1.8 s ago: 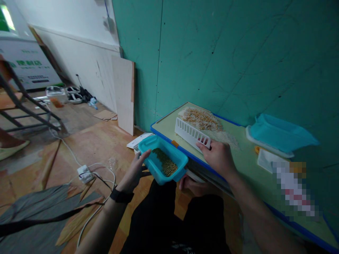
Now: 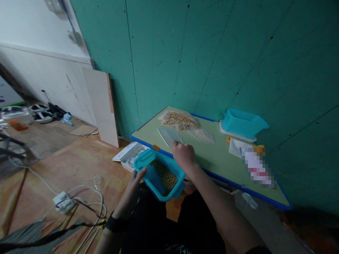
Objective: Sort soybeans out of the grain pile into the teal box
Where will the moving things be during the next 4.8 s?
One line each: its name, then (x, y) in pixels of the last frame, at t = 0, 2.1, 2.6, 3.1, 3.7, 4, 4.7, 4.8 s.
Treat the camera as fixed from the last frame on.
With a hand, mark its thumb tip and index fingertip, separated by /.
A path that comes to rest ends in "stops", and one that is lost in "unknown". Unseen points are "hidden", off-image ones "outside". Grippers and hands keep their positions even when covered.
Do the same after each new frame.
teal plastic box with beans: (160, 175) hidden (161, 175) (158, 173) (154, 171) (150, 169) stops
white slotted plastic scraper: (170, 137) (200, 122) (199, 128) (195, 129) (192, 128) (189, 127) (177, 121) (177, 121)
right hand: (178, 145)/(176, 146) (202, 127)/(203, 127) (200, 131)/(199, 134) (198, 133)/(198, 134) (196, 133)/(196, 134) (193, 131)/(194, 133) (181, 125)/(181, 125) (181, 125)/(181, 124)

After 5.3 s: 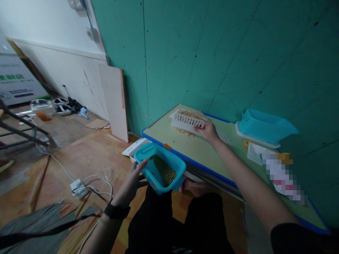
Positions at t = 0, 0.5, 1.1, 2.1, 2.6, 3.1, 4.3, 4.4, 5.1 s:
teal plastic box with beans: (161, 168) (169, 173) (169, 173) (169, 173) (166, 170) (165, 169) (168, 170) stops
white slotted plastic scraper: (188, 123) (192, 124) (190, 126) (189, 132) (186, 128) (183, 131) (193, 134) (190, 134) (190, 135)
left hand: (148, 158)/(147, 158) (154, 161)/(152, 161) (154, 162)/(152, 162) (154, 162)/(152, 162) (151, 160)/(150, 160) (150, 159)/(150, 159) (153, 159)/(153, 159) stops
right hand: (193, 128)/(194, 129) (195, 129)/(195, 128) (194, 130)/(195, 130) (193, 136)/(195, 136) (191, 133)/(192, 135) (188, 137)/(189, 137) (198, 139)/(198, 140) (196, 139)/(196, 139) (195, 139)/(196, 140)

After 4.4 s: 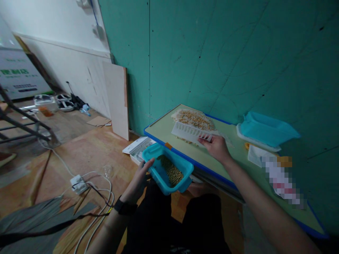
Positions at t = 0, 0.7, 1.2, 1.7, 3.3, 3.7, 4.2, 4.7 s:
teal plastic box with beans: (168, 169) (169, 169) (169, 169) (175, 171) stops
white slotted plastic scraper: (192, 134) (191, 134) (189, 138) (185, 153) (218, 148) (215, 152) (206, 162) (210, 140)
left hand: (154, 157)/(154, 157) (154, 158)/(154, 157) (154, 158)/(155, 157) (163, 158)/(160, 158) stops
right hand: (197, 139)/(197, 139) (196, 139)/(197, 140) (194, 142)/(195, 144) (193, 158)/(189, 157) (225, 154)/(224, 158) (222, 157)/(221, 161) (213, 168)/(209, 167) (216, 146)/(216, 150)

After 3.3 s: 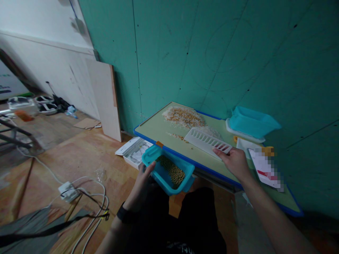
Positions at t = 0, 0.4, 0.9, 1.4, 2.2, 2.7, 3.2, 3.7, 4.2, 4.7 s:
white slotted plastic scraper: (207, 143) (205, 147) (195, 158) (200, 136) (197, 139) (194, 139) (193, 142) (190, 153) (196, 135) (194, 136)
right hand: (214, 148)/(214, 152) (211, 151)/(210, 155) (203, 163)/(199, 162) (205, 141)/(206, 145) (203, 143)/(203, 147) (199, 144)/(202, 150) (198, 146)/(200, 150) (197, 159)/(194, 158) (201, 139)/(201, 140) (198, 140)/(200, 142)

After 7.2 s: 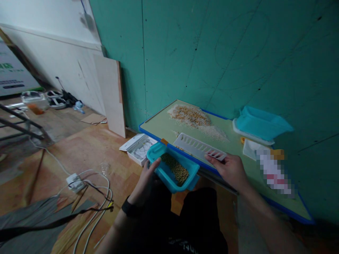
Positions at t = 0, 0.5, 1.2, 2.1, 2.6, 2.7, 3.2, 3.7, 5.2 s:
teal plastic box with beans: (174, 167) (173, 167) (171, 168) (170, 167) (172, 167) (172, 168) (169, 173) (171, 169) (167, 172)
white slotted plastic scraper: (199, 149) (195, 130) (188, 131) (185, 136) (186, 143) (180, 142) (162, 134) (189, 132) (219, 130)
right hand: (204, 155)/(204, 158) (199, 136)/(200, 139) (192, 136)/(193, 139) (191, 141)/(192, 144) (192, 151)/(189, 151) (189, 151)/(183, 149) (170, 142)/(167, 138) (199, 145)/(193, 139) (225, 138)/(224, 138)

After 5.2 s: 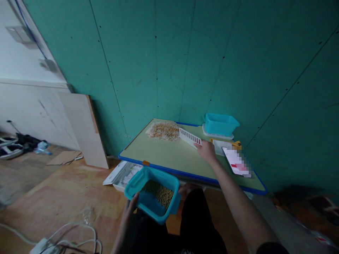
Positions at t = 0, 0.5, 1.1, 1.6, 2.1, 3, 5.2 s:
teal plastic box with beans: (153, 193) (160, 200) (156, 191) (159, 184) stops
white slotted plastic scraper: (190, 138) (187, 135) (182, 138) (180, 134) (181, 135) (179, 135) (166, 134)
left hand: (140, 189)/(140, 187) (144, 204)/(139, 196) (144, 187)/(140, 185) (148, 177)/(145, 179) (154, 177)/(147, 178) (150, 177)/(146, 178) (151, 180)/(144, 180)
right hand: (196, 144)/(197, 144) (192, 140)/(192, 141) (187, 141)/(188, 143) (183, 137)/(184, 138) (185, 136)/(186, 138) (183, 137)/(184, 139) (171, 137)/(173, 138)

